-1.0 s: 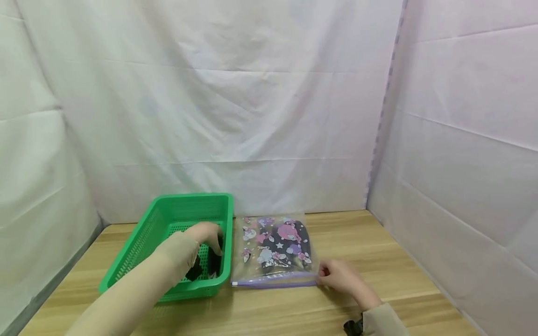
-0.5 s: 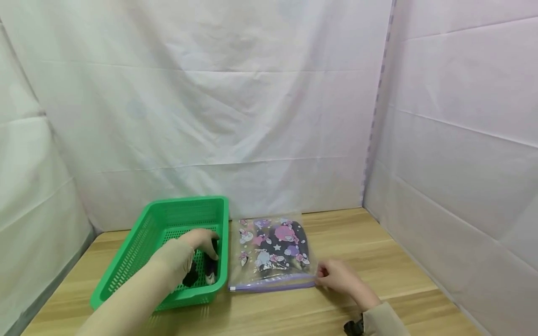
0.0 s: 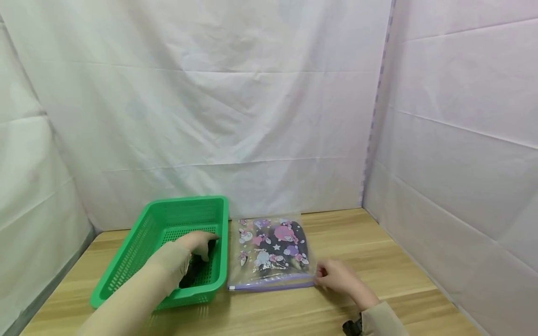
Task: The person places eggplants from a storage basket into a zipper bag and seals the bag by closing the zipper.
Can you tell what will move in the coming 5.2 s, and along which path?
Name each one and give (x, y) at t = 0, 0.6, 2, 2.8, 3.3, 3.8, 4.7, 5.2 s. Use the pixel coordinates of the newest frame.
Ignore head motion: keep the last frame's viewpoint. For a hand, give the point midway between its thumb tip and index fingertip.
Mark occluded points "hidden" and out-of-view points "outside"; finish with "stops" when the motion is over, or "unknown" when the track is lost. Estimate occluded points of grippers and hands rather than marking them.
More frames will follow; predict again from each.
dark purple eggplant: (203, 259) (201, 255) (196, 252) (193, 246) (192, 242) (193, 240) stops
left hand: (213, 250) (207, 248) (198, 252) (196, 248) (197, 242) (200, 236) (201, 234) (202, 232)

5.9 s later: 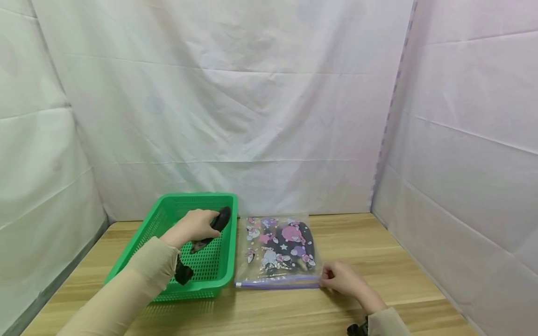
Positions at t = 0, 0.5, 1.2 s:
dark purple eggplant: (213, 230) (221, 231) (236, 239)
left hand: (219, 226) (227, 226) (243, 234)

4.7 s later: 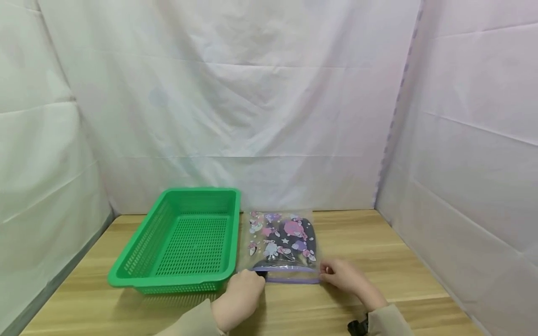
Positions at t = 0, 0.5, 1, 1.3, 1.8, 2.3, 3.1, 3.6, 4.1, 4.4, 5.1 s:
dark purple eggplant: (259, 276) (259, 269) (260, 264) (261, 261) (260, 266) (259, 270) (260, 263) (260, 253) (259, 247) stops
left hand: (252, 294) (255, 286) (258, 282) (261, 284) (259, 294) (259, 312) (261, 298) (262, 281) (260, 268) (261, 268) (255, 277)
right hand: (323, 279) (322, 280) (322, 280) (322, 281) (323, 282) (324, 282) (324, 281) (324, 281) (327, 278) (330, 277) (334, 277)

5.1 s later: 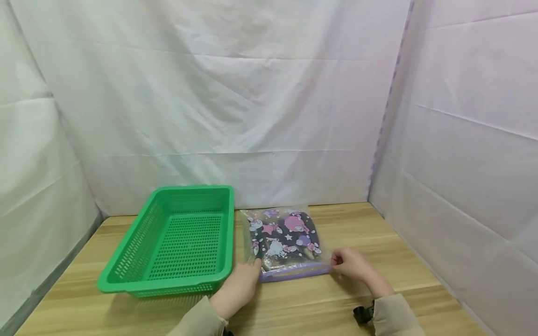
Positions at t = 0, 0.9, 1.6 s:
right hand: (334, 272) (298, 260) (270, 266)

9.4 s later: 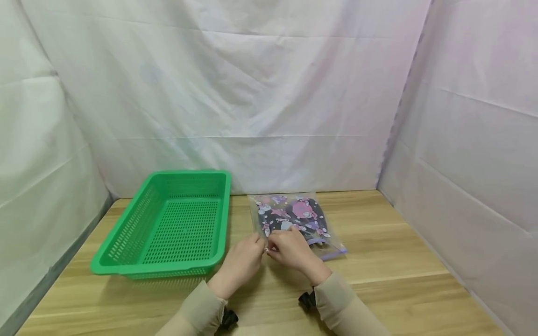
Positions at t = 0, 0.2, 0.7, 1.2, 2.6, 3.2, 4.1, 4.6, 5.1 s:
right hand: (269, 253) (269, 252) (268, 251) (268, 249) (267, 252) (270, 250) (274, 247) (277, 245) (279, 245)

